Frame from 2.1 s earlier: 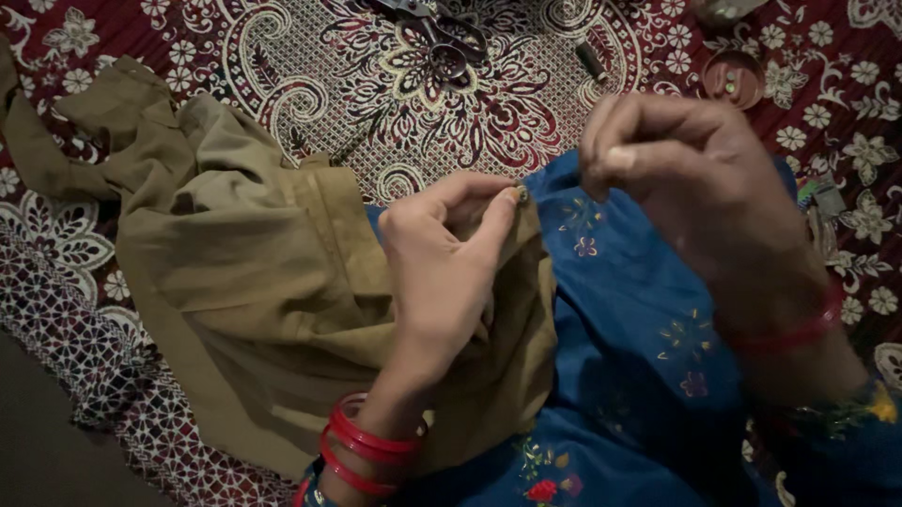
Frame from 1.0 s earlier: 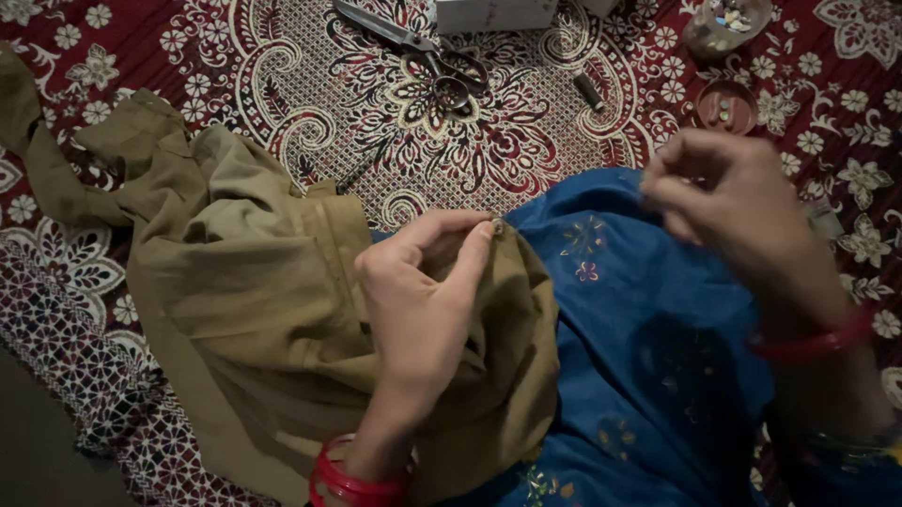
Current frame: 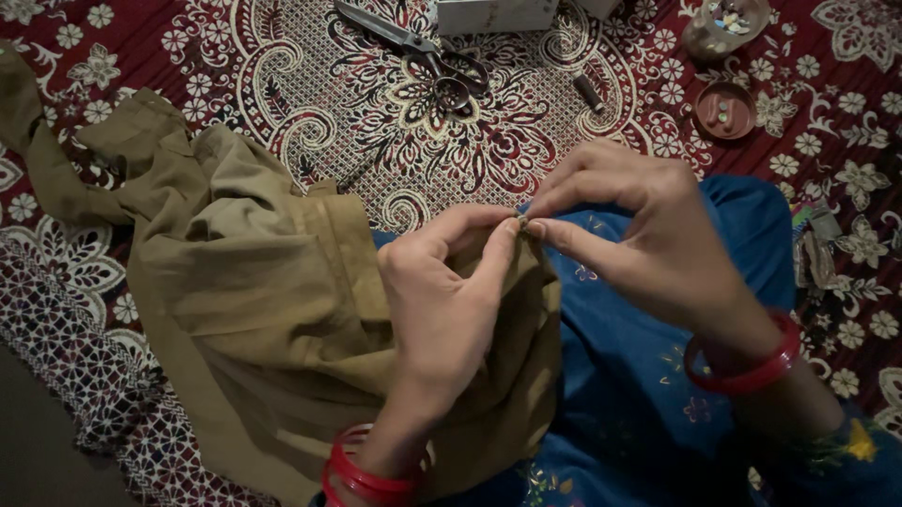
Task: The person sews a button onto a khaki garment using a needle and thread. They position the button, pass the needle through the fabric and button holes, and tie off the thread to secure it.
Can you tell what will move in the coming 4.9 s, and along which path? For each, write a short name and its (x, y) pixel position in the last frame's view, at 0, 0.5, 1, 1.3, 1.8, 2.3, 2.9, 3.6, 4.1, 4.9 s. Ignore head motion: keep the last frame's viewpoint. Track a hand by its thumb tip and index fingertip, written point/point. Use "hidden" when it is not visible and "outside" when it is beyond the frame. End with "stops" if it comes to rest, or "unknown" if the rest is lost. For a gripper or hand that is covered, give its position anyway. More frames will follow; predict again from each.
small pale button: (521, 221) (515, 224) (480, 226) (483, 219) (482, 214) (506, 219) (510, 217) (503, 219) (466, 201) (506, 225)
sewing needle with thread: (526, 215) (508, 220) (492, 224) (483, 226) (485, 220) (508, 224) hidden hidden (469, 208) (508, 231)
left hand: (512, 221)/(514, 213) (505, 223)/(507, 218) (467, 223)/(467, 217) (469, 218)/(470, 208) (470, 215)/(473, 211) (490, 215)/(489, 212) (498, 216)/(497, 210) (488, 208)/(487, 209) (451, 200)/(448, 198) (492, 224)/(493, 216)
right hand: (537, 232)/(533, 216) (596, 196)/(581, 204) (669, 161)/(665, 164) (647, 153)/(639, 165) (641, 152)/(655, 105) (532, 229)/(532, 210) (551, 212)/(545, 223) (580, 213)/(578, 229) (636, 223)/(624, 247) (602, 179)/(593, 161)

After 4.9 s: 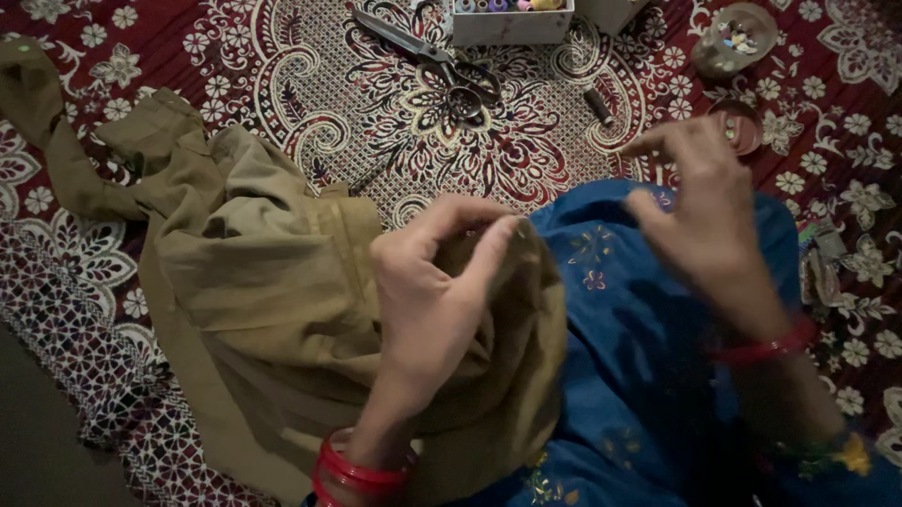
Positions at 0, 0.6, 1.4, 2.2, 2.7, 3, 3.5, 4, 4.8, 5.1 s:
small pale button: (520, 228) (554, 264) (566, 265) (549, 260) (537, 266) (536, 268) (535, 272) (534, 275) (569, 274) (567, 264)
sewing needle with thread: (521, 234) (550, 254) (582, 193) hidden hidden hidden (562, 190) hidden hidden hidden
left hand: (506, 227)/(507, 219) (532, 257)/(539, 246) (545, 265)/(549, 256) (529, 257)/(536, 248) (521, 265)/(541, 259) (521, 262)/(547, 257) (521, 269)/(552, 267) (516, 270)/(541, 261) (548, 265)/(550, 206) (547, 258)/(544, 202)
right hand: (612, 186)/(604, 168) (581, 226)/(553, 248) (595, 168)/(581, 181) (675, 90)/(681, 97) (585, 202)/(538, 205) (557, 250)/(533, 272) (585, 176)/(596, 206) (590, 151)/(604, 167) (569, 143)/(572, 140) (587, 205)/(540, 222)

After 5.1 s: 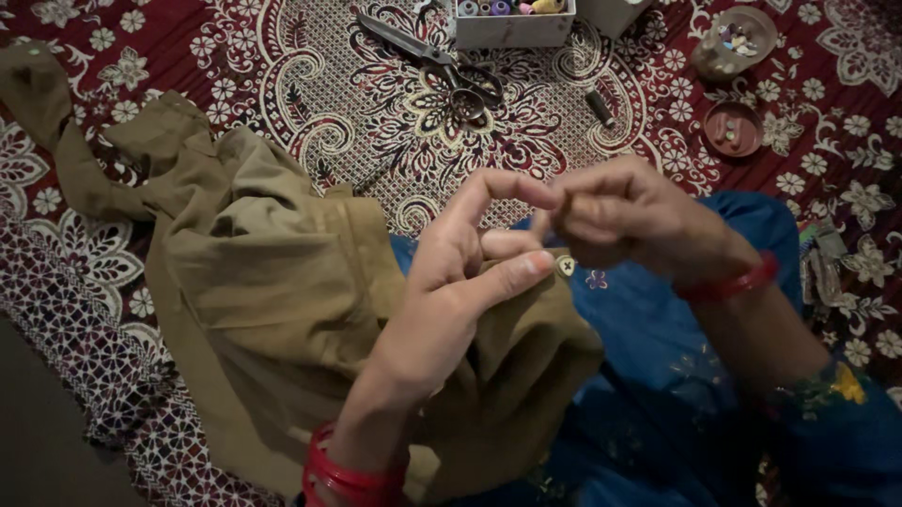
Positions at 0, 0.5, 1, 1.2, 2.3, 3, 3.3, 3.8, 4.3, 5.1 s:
small pale button: (565, 265) (567, 263) (576, 293) (561, 285) (536, 206) (528, 218) (537, 225) (547, 233) (550, 239) (559, 244)
sewing needle with thread: hidden hidden (573, 267) (543, 242) hidden hidden hidden hidden hidden hidden
left hand: (545, 259)/(542, 203) (545, 262)/(550, 262) (564, 287)/(567, 279) (552, 279)/(557, 275) (525, 205)/(528, 203) (517, 218)/(524, 211) (523, 226)/(532, 221) (532, 229)/(537, 230) (535, 235)/(540, 235) (544, 236)/(552, 237)
right hand: (586, 206)/(539, 224) (594, 240)/(588, 252) (569, 236)/(594, 276) (552, 234)/(564, 257) (559, 160)/(579, 172) (612, 162)/(579, 173) (579, 155)/(564, 154) (568, 232)/(553, 225) (571, 235)/(556, 229) (573, 253)/(567, 246)

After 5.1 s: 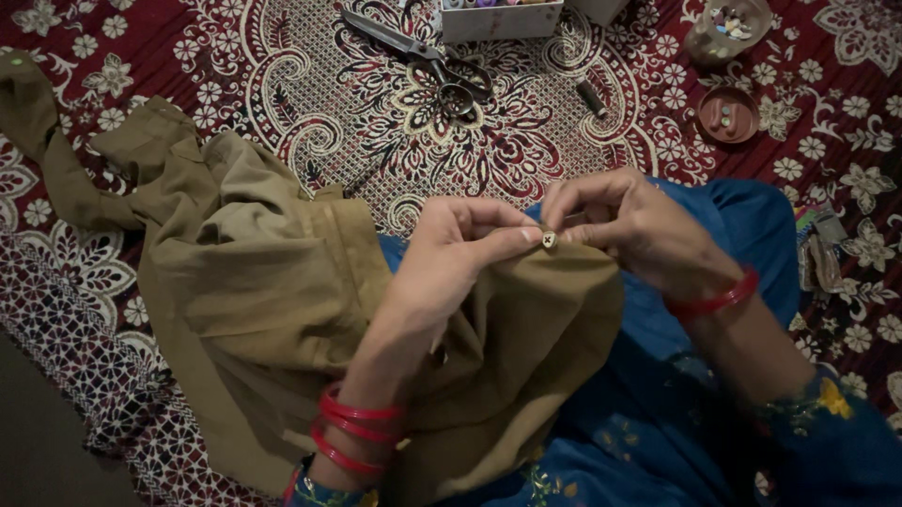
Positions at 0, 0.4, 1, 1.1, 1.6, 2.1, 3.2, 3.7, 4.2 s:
small pale button: (548, 239) (556, 243) (554, 230) (554, 227) (536, 216) hidden hidden (443, 192) (493, 200)
left hand: (533, 233)/(541, 233) (538, 237)/(546, 237) (538, 227)/(545, 224) (538, 226)/(545, 225) (520, 214)/(528, 215) (518, 205)/(526, 206) (336, 193)/(332, 184) (430, 192)/(437, 188) (480, 199)/(490, 196)
right hand: (563, 248)/(557, 241) (570, 249)/(565, 242) (562, 228)/(552, 218) (563, 227)/(557, 217) (576, 189)/(570, 169) (541, 212)/(540, 192) (667, 203)/(639, 214) (739, 107)/(713, 108) (499, 229)/(503, 223)

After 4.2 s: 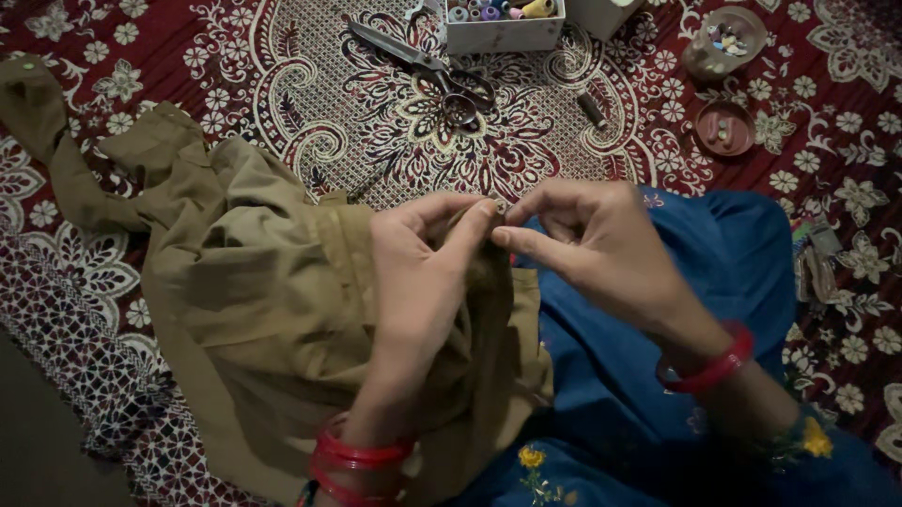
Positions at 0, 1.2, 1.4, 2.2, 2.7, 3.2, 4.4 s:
small pale button: (499, 207) (517, 208) (506, 203) (468, 183) (492, 203) (512, 211) hidden
sewing needle with thread: (500, 220) (507, 204) (509, 201) (516, 206) (520, 210) (523, 217) (524, 220)
left hand: (486, 206)/(496, 203) (508, 205)/(511, 209) (497, 198)/(496, 198) (454, 185)/(458, 191) (480, 203)/(493, 192) (502, 209)/(507, 197) (509, 223)/(514, 195)
right hand: (504, 236)/(508, 230) (539, 180)/(519, 174) (520, 207)/(519, 195) (610, 148)/(586, 131) (541, 220)/(534, 203) (534, 228)/(538, 219) (535, 226)/(527, 226)

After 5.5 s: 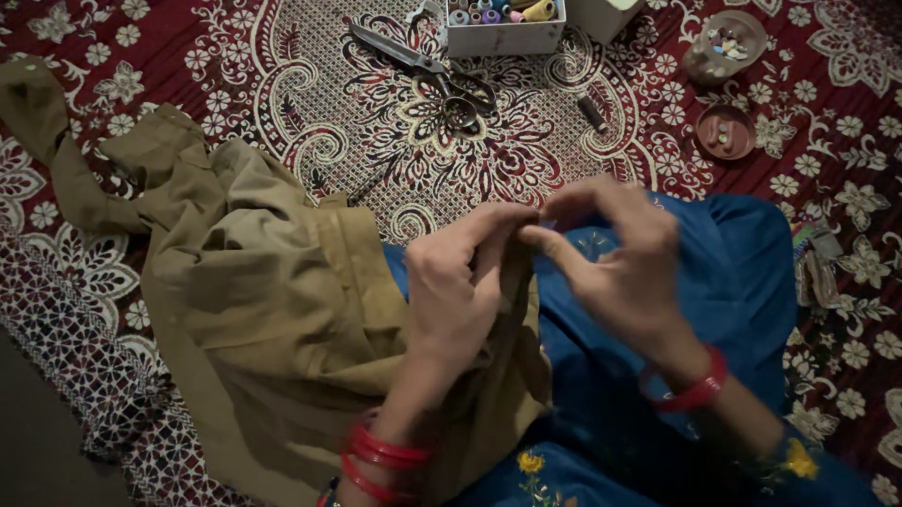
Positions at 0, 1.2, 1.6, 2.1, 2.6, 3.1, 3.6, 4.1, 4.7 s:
sewing needle with thread: hidden (543, 224) hidden hidden hidden (550, 207) hidden hidden (517, 236)
left hand: (510, 229)/(525, 208) (518, 248)/(529, 235) (522, 235)/(537, 221) (545, 236)/(548, 208) (529, 227)/(534, 206) (530, 228)/(536, 208) (518, 245)/(529, 226) (495, 242)/(493, 192) (487, 224)/(480, 160)
right hand: (532, 229)/(552, 208) (561, 234)/(556, 215) (555, 229)/(556, 212) (558, 223)/(560, 211) (582, 201)/(582, 172) (564, 193)/(569, 188) (855, 59)/(814, 102) (777, 105)/(761, 92) (526, 243)/(524, 226)

